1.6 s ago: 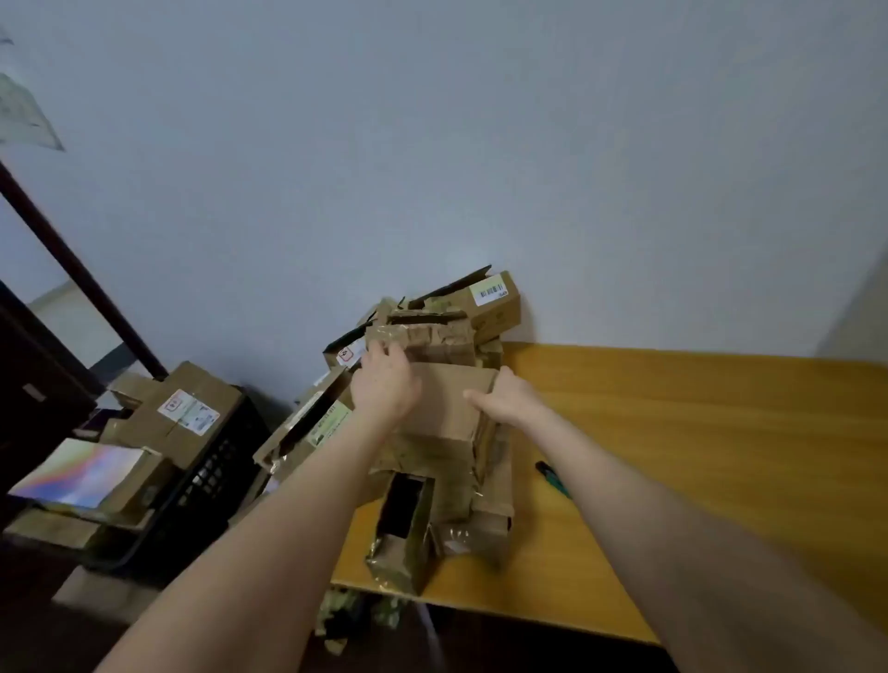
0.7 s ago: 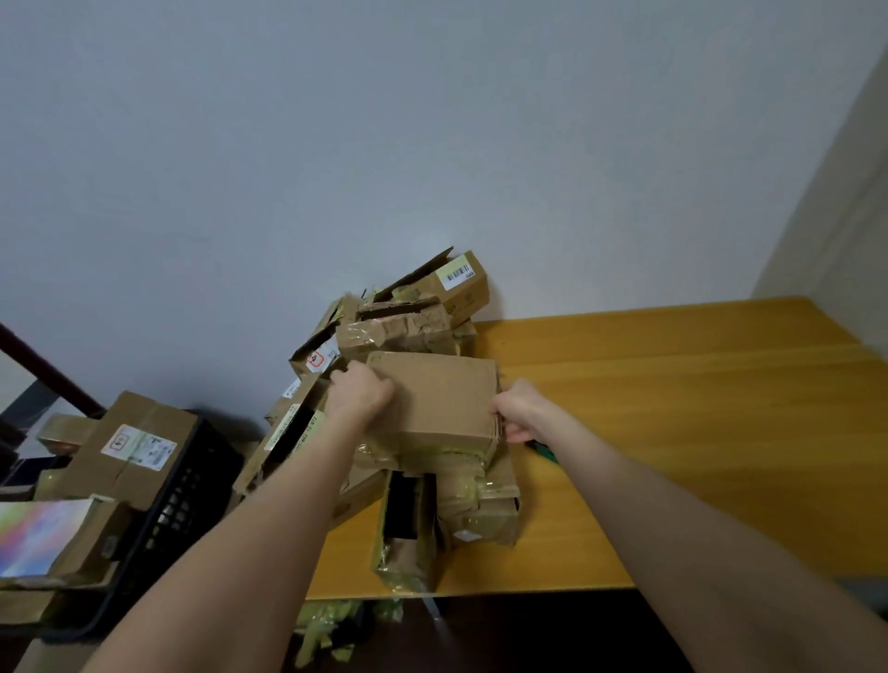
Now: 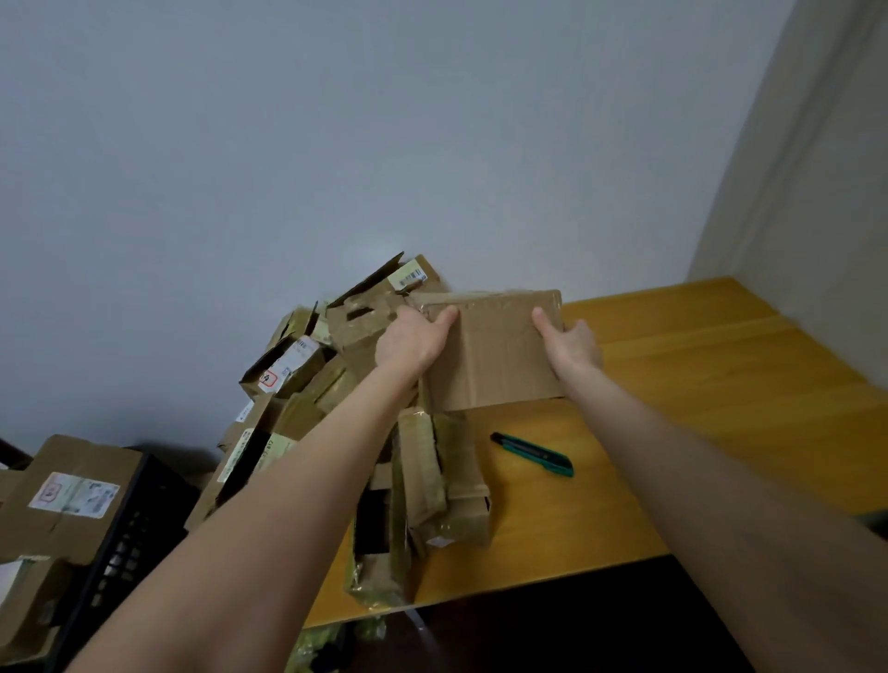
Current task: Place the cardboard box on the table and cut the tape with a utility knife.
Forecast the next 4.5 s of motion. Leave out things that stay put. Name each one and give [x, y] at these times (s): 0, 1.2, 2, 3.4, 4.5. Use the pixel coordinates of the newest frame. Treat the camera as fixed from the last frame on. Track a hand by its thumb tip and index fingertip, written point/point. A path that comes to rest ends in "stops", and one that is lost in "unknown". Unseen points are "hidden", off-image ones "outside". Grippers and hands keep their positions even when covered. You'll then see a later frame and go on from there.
taped brown cardboard box: [493, 348] [525, 311] [504, 356] [517, 362] [560, 393]
green utility knife: [533, 454] [533, 454] [533, 454] [595, 352] [632, 413]
left hand: [452, 304]/[415, 321] [481, 268]/[454, 270] [474, 358]/[447, 342] [482, 344]/[466, 338] [554, 372]/[512, 368]
right hand: [538, 305]/[572, 325] [570, 305]/[582, 304] [542, 372]/[558, 356] [571, 365]/[566, 354] [607, 417]/[614, 422]

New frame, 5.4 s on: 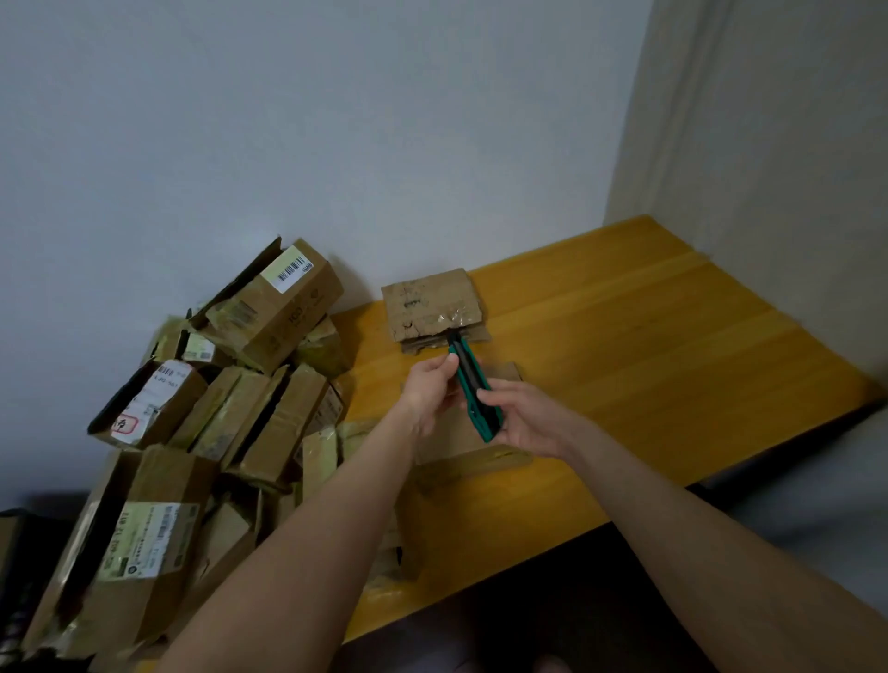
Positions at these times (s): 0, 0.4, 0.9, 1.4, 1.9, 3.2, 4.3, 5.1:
taped brown cardboard box: [465, 427] [465, 427] [465, 427] [471, 412] [464, 404] [465, 403] [464, 405] [464, 410]
green utility knife: [473, 387] [481, 392] [500, 393] [542, 406] [535, 359] [556, 439] [551, 463] [513, 369]
left hand: [457, 358]/[478, 364] [459, 370]/[475, 373] [471, 368]/[479, 369] [448, 407]/[428, 404] [432, 384]/[418, 357] [478, 439]/[479, 352] [482, 441]/[482, 355] [469, 385]/[432, 347]
right hand: [469, 396]/[455, 389] [482, 376]/[467, 398] [492, 368]/[480, 395] [536, 393]/[531, 409] [530, 346]/[530, 361] [544, 424]/[546, 398] [532, 442]/[546, 440] [509, 359]/[501, 365]

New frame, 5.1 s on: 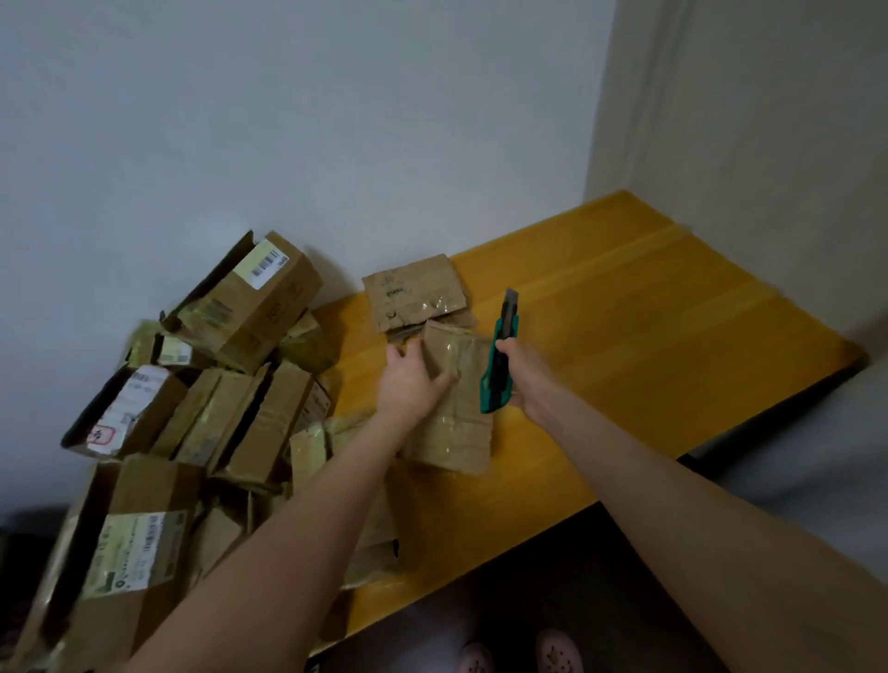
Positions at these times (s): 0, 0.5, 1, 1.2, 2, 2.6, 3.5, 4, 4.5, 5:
taped brown cardboard box: [452, 398] [446, 396] [447, 401] [446, 404] [445, 409] [434, 407] [446, 398] stops
green utility knife: [499, 354] [462, 337] [488, 387] [494, 424] [485, 463] [512, 501] [508, 409] [534, 420] [561, 443] [563, 470]
left hand: [456, 372]/[416, 336] [416, 350]/[406, 333] [423, 342]/[418, 341] [425, 343]/[422, 341] [422, 354]/[420, 349] [396, 352]/[400, 348] [399, 415]/[375, 392] [474, 440]/[474, 346] stops
right hand: [495, 343]/[487, 350] [461, 331]/[466, 332] [476, 373]/[488, 372] [479, 407]/[486, 371] [465, 435]/[481, 440] [485, 478]/[508, 480] [502, 387]/[502, 388] [521, 400]/[515, 401] [535, 417]/[527, 417] [532, 445]/[523, 446]

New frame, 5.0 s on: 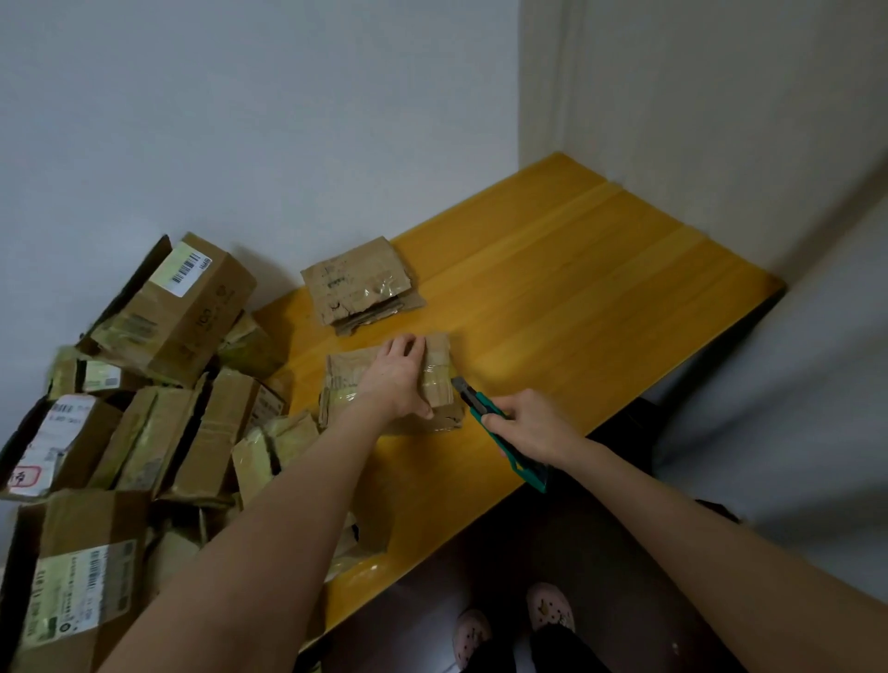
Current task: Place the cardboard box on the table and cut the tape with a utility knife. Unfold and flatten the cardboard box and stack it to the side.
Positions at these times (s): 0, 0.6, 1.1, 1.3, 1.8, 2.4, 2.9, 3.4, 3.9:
taped brown cardboard box: [393, 384] [407, 389] [409, 385] [411, 383] [407, 369] [400, 342] [386, 333] [393, 337] [409, 331]
green utility knife: [501, 434] [492, 413] [488, 435] stops
left hand: [432, 414]/[420, 329] [424, 380]/[389, 324] [409, 374]/[388, 319] [412, 385]/[388, 327] [384, 328]/[379, 330] [364, 294]/[363, 322] [346, 289]/[342, 317] [342, 290]/[346, 309] [386, 290]/[383, 310]
right hand: [480, 415]/[473, 417] [485, 415]/[495, 410] [413, 369]/[429, 390] [419, 382]/[430, 393] [426, 365]/[431, 377] [410, 315]/[473, 305] [461, 326]/[464, 306] [474, 328]/[462, 317] [488, 287]/[500, 314]

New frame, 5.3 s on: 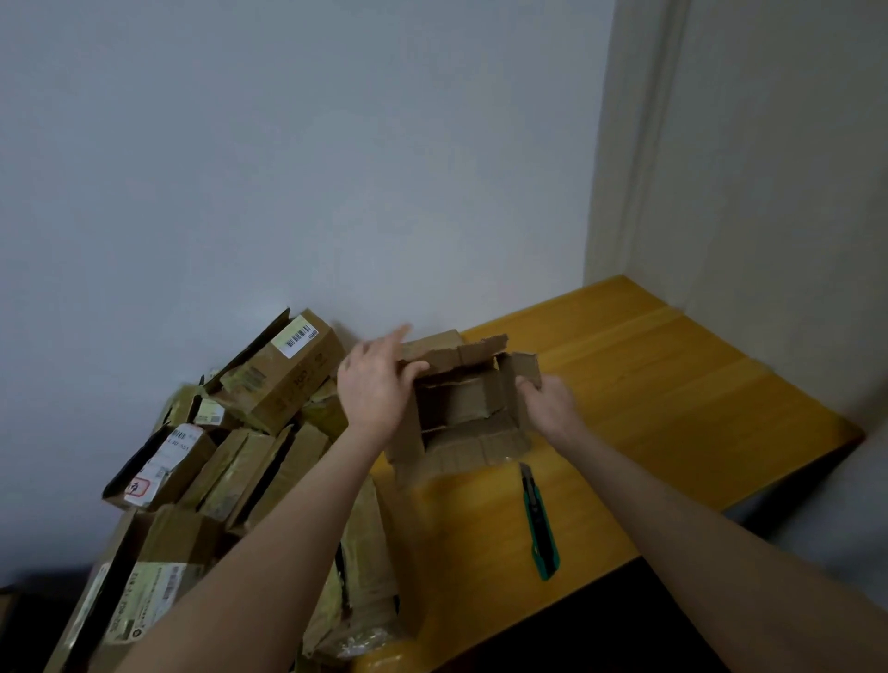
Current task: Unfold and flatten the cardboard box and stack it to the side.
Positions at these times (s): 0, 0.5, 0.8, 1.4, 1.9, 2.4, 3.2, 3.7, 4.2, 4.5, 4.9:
taped brown cardboard box: [463, 407] [470, 406] [474, 407] [452, 402] [462, 409] [466, 429] [468, 455] [474, 417] [471, 384] [471, 392] [449, 388]
left hand: [426, 358]/[398, 327] [403, 393]/[402, 381] [380, 373]/[401, 394] [411, 414]/[407, 395] [416, 389]/[401, 364] [423, 420]/[426, 407] [418, 410]/[423, 411] [405, 405]/[417, 400] [414, 409]/[402, 411] [405, 408]/[396, 383] [415, 395]/[351, 337]
right hand: [518, 375]/[523, 400] [536, 384]/[533, 395] [551, 397]/[548, 394] [536, 387]/[524, 395] [504, 429]/[514, 405] [514, 396]/[524, 373] [517, 419]/[505, 405] [544, 383]/[543, 393] [537, 353]/[529, 360] [543, 354]/[537, 362] [510, 362]/[503, 370]

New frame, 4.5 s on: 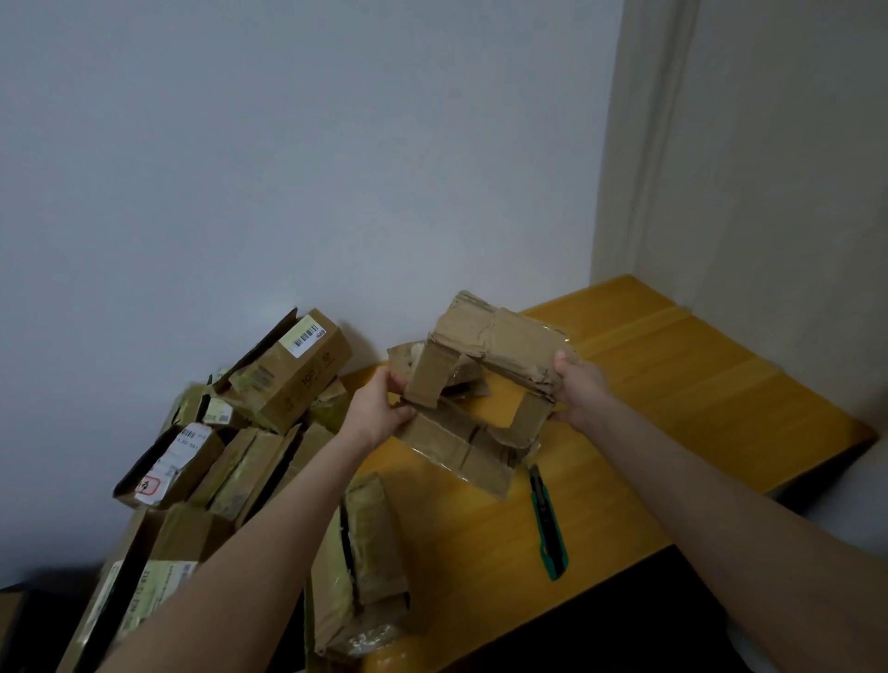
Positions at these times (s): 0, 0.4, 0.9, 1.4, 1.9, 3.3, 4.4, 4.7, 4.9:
taped brown cardboard box: [480, 391] [458, 388] [452, 404] [461, 400] [461, 410] [467, 405] [439, 390] [446, 413] [434, 401]
left hand: [415, 408]/[405, 382] [423, 395]/[360, 336] [403, 399]/[360, 322] [401, 350]/[394, 355] [383, 358]/[388, 374] [409, 359]/[407, 371] [369, 373]/[363, 373] [382, 365]/[378, 366] [374, 361]/[364, 361]
right hand: [553, 354]/[547, 362] [520, 361]/[513, 369] [511, 369]/[506, 379] [525, 370]/[519, 376] [513, 408]/[543, 404] [536, 451]/[513, 415] [542, 384]/[532, 406] [483, 397]/[517, 400] [517, 395]/[535, 430]

